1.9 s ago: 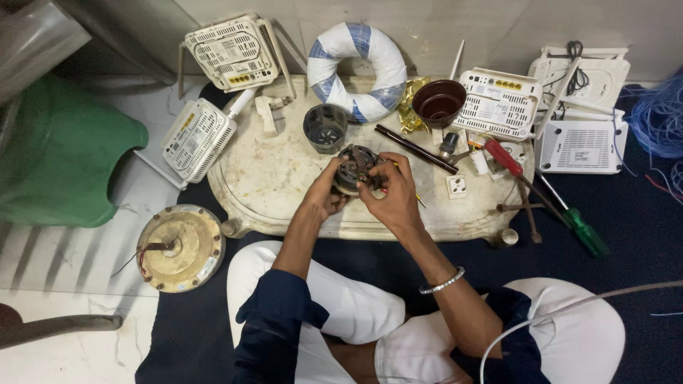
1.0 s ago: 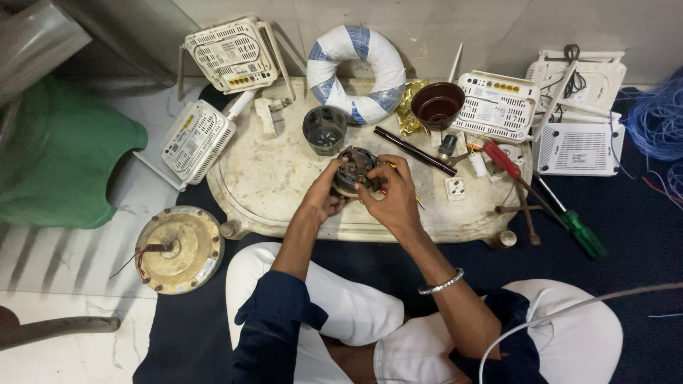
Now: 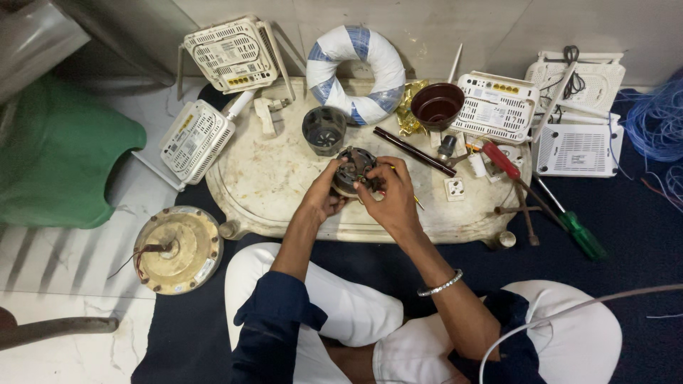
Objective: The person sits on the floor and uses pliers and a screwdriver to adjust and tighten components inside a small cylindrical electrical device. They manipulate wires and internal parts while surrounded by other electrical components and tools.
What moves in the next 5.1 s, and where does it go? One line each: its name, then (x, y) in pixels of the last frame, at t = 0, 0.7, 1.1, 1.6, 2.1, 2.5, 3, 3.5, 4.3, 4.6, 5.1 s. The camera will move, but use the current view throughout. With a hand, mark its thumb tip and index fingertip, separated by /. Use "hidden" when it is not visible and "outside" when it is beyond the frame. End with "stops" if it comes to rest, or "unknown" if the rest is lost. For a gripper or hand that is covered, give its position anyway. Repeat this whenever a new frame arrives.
right hand: (359, 186)/(371, 178) (361, 183)/(370, 179) (363, 185)/(374, 173) (357, 187)/(371, 181) (363, 186)/(369, 176) (365, 185)/(371, 177) (362, 184)/(370, 178) (398, 171)/(405, 167) (391, 191)/(393, 189) (392, 175)/(394, 168) (362, 188)/(371, 176)

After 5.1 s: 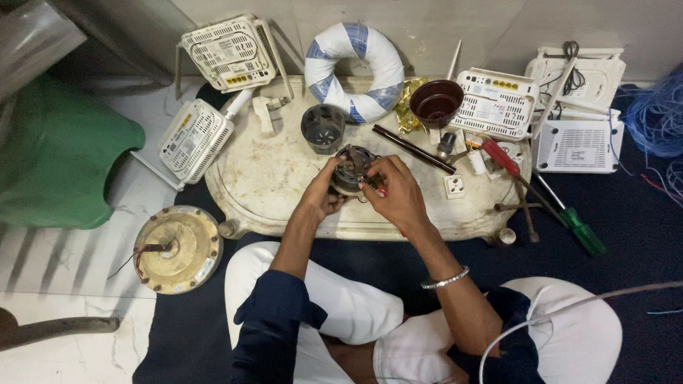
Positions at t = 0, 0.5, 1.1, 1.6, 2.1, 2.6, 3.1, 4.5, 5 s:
left hand: (340, 156)/(350, 177) (339, 157)/(350, 168) (339, 161)/(324, 159) (337, 170)/(350, 150) (316, 150)/(341, 147) (329, 157)/(331, 147) (354, 171)/(350, 156) (363, 172)/(353, 152) (367, 171)/(352, 150)

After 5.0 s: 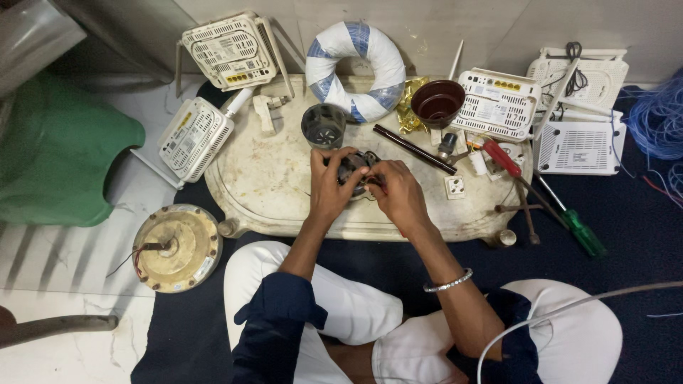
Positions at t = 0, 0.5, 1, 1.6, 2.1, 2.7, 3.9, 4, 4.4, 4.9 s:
left hand: (368, 171)/(353, 149) (364, 168)/(352, 147) (365, 168)/(332, 140) (365, 170)/(356, 146) (362, 169)/(355, 146) stops
right hand: (366, 188)/(372, 173) (368, 187)/(371, 175) (366, 188)/(368, 174) (366, 190)/(370, 162) (367, 187)/(367, 171) (369, 187)/(368, 171) (370, 186)/(364, 163) (368, 186)/(364, 164) (368, 185)/(367, 166) (367, 185)/(361, 163)

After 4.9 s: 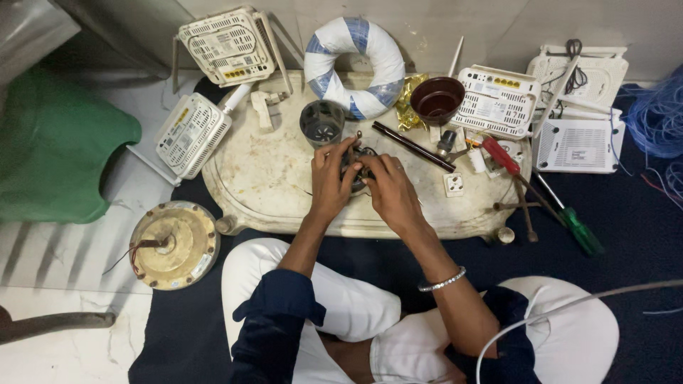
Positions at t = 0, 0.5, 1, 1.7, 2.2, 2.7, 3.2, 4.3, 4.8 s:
left hand: (360, 164)/(352, 138) (363, 168)/(356, 141) (364, 170)/(356, 142) (367, 169)/(357, 142) (356, 165)/(345, 138) (348, 160)/(352, 155) (353, 162)/(357, 159) (356, 162)/(352, 159) (357, 160)/(351, 164)
right hand: (367, 182)/(361, 159) (369, 185)/(373, 167) (371, 199)/(375, 169) (369, 180)/(368, 168) (366, 174)/(367, 169) (363, 174)/(365, 167) (361, 174)/(360, 168) (365, 184)/(365, 171) (363, 174)/(361, 170)

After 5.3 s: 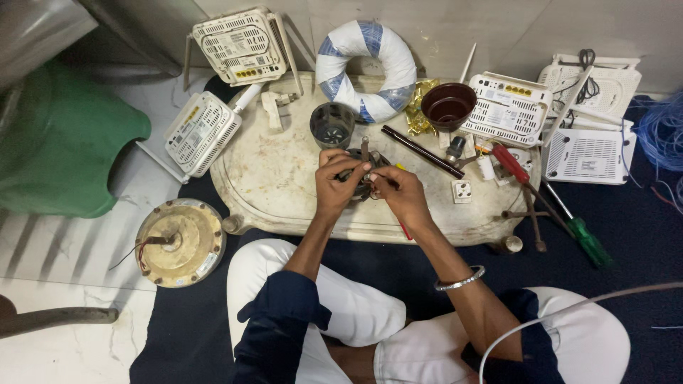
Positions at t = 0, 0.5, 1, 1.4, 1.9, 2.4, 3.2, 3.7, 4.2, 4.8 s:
left hand: (370, 166)/(365, 163) (368, 166)/(363, 163) (371, 169)/(365, 169) (357, 170)/(362, 165) (369, 191)/(358, 167) (372, 192)/(364, 177) (371, 194)/(365, 183) (372, 192)/(363, 181) (371, 192)/(362, 177) (372, 187)/(359, 176)
right hand: (372, 177)/(369, 177) (370, 181)/(367, 176) (372, 182)/(368, 180) (373, 181)/(372, 181) (377, 177)/(374, 176) (375, 177)/(378, 172) (379, 179)/(381, 176) (379, 178)/(383, 173) (393, 172)/(395, 166) (404, 184)/(396, 179)

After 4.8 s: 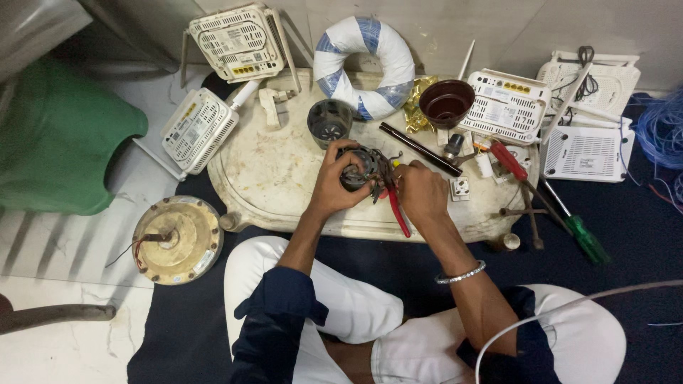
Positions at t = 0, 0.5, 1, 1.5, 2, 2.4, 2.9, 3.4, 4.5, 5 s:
small yellow screwdriver: (403, 173) (403, 173) (403, 173) (401, 171) (404, 170) (418, 161) stops
left hand: (370, 184)/(357, 173) (371, 175)/(352, 175) (373, 177)/(354, 175) (372, 175)/(353, 173) (372, 174)/(353, 172) (372, 173)/(353, 171) (372, 171)/(356, 169) (335, 149)/(349, 154) (368, 194)/(352, 172) (369, 194)/(350, 178)
right hand: (402, 181)/(395, 176) (408, 186)/(404, 182) (404, 188)/(415, 186) (401, 178)/(405, 173) (403, 182)/(406, 177) (407, 183)/(418, 177) (389, 159)/(391, 156) (365, 183)/(367, 167) (370, 178)/(365, 170) (366, 176)/(373, 167)

